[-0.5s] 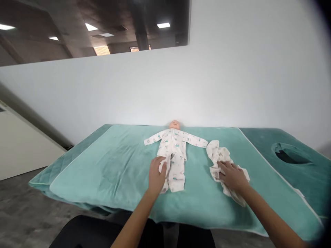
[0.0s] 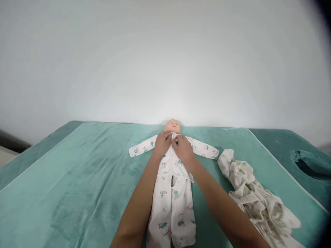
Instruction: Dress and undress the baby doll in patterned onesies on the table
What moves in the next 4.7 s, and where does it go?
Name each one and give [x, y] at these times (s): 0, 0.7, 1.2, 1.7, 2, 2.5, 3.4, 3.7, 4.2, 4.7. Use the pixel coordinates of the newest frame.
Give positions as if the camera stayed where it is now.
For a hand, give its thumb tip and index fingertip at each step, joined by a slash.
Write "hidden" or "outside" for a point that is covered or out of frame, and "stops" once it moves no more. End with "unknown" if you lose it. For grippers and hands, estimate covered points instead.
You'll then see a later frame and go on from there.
white baby top with teal print: [173, 150] [174, 152] [175, 152] [176, 151] [177, 151] [177, 152] [179, 151] [179, 151] [183, 149] [195, 152]
left hand: [169, 136]/[174, 134] [169, 140]/[174, 138] [170, 148]/[176, 144] [171, 148]/[178, 146] [171, 147]/[177, 146] [171, 148]/[177, 147] [172, 159]/[179, 158] [172, 160]/[179, 159] [168, 157]/[167, 156] [156, 150]/[158, 144]
right hand: [174, 140]/[176, 142] [177, 135]/[179, 141] [176, 149]/[178, 155] [180, 147]/[179, 150] [180, 150]/[182, 154] [182, 147]/[181, 149] [184, 163]/[184, 165] [183, 159]/[182, 162] [199, 152]/[199, 154] [207, 155]/[207, 151]

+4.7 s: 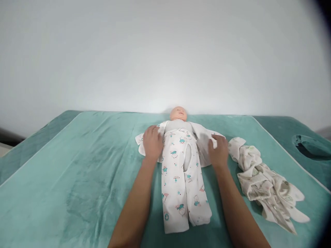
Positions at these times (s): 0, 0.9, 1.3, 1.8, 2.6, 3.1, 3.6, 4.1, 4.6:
baby doll: [179, 143] [177, 143] [185, 142] [186, 141] [182, 142] [179, 143] [175, 142] [167, 136] [173, 140]
white baby top with teal print: [197, 138] [170, 144] [160, 147] [161, 148] [200, 141] [200, 141] [201, 142] [191, 141] [194, 143]
right hand: [209, 141]/[209, 137] [159, 137]/[155, 129] [165, 130]/[164, 126] [168, 128]/[166, 123] [210, 134]/[210, 129] [212, 132]/[212, 134] [214, 131]/[215, 133] [217, 130]/[218, 132] [217, 127]/[215, 128]

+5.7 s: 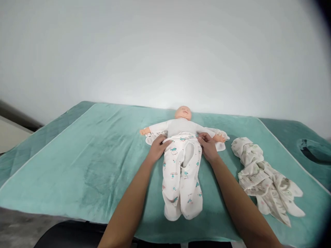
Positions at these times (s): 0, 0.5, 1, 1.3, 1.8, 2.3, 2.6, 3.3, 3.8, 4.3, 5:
baby doll: [182, 138] [182, 138] [182, 138] [182, 138] [182, 138] [182, 138] [182, 138] [182, 138] [173, 136] [175, 133] [89, 137]
white baby pants with teal print: [182, 174] [183, 181] [182, 181] [181, 185] [182, 191] [179, 242] [142, 198] [148, 196] [146, 189] stops
left hand: [171, 142]/[167, 145] [171, 159]/[165, 160] [170, 171]/[168, 158] [171, 179]/[166, 176] [179, 221]/[172, 181] outside/[175, 220] [129, 216]/[135, 179] [153, 157]/[155, 146] [159, 140]/[158, 145] [171, 135]/[169, 135] [77, 137]/[86, 141]
right hand: [197, 138]/[199, 137] [194, 165]/[200, 152] [195, 172]/[196, 168] [192, 194]/[196, 184] [193, 214]/[194, 193] unknown

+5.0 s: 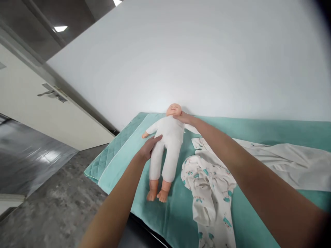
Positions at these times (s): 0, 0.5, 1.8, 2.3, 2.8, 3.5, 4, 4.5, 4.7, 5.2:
baby doll: [169, 136] [155, 143] stops
white baby top with teal print: [277, 164] [240, 158] hidden outside outside stops
white baby pants with teal print: [209, 196] [209, 196] outside outside outside stops
left hand: [162, 134]/[165, 138] [168, 154]/[169, 144] unknown

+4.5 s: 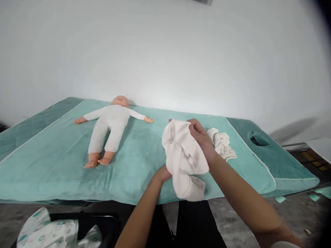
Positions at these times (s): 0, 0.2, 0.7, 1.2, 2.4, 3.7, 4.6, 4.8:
cream patterned baby top: [184, 157] [189, 149] [192, 168] [188, 149] [180, 139] [183, 138] [186, 134] [188, 133]
left hand: [181, 165]/[182, 160] [160, 151]/[160, 153] [181, 147]/[181, 146] [146, 131]/[159, 123] [162, 123]/[158, 121] [152, 130]/[150, 128] [153, 118]/[152, 116] [157, 124]/[157, 122]
right hand: [190, 125]/[188, 128] [215, 125]/[212, 126] [183, 155]/[183, 150] [206, 145]/[208, 143] [192, 127]/[198, 129] [215, 136]/[217, 137] [222, 127]/[222, 126] [219, 136]/[220, 134]

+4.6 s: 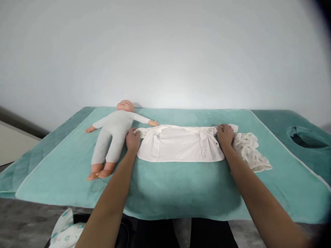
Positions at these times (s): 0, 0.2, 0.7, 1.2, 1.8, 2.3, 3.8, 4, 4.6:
baby doll: [117, 125] [117, 125] [117, 125] [117, 125] [128, 122] [187, 149] [190, 147] [189, 148] [184, 148]
cream patterned baby top: [180, 144] [181, 144] [186, 147] [186, 147] [186, 147] [186, 147] [167, 146] [169, 148] [166, 148]
left hand: [138, 132]/[137, 129] [142, 141]/[142, 137] [158, 163]/[160, 162] unknown
right hand: [220, 126]/[220, 126] [219, 141]/[220, 136] [207, 168]/[206, 167] [153, 123]/[149, 126] [142, 114]/[139, 116] [197, 132]/[190, 135] [167, 134]/[170, 132] [169, 134]/[169, 132] unknown

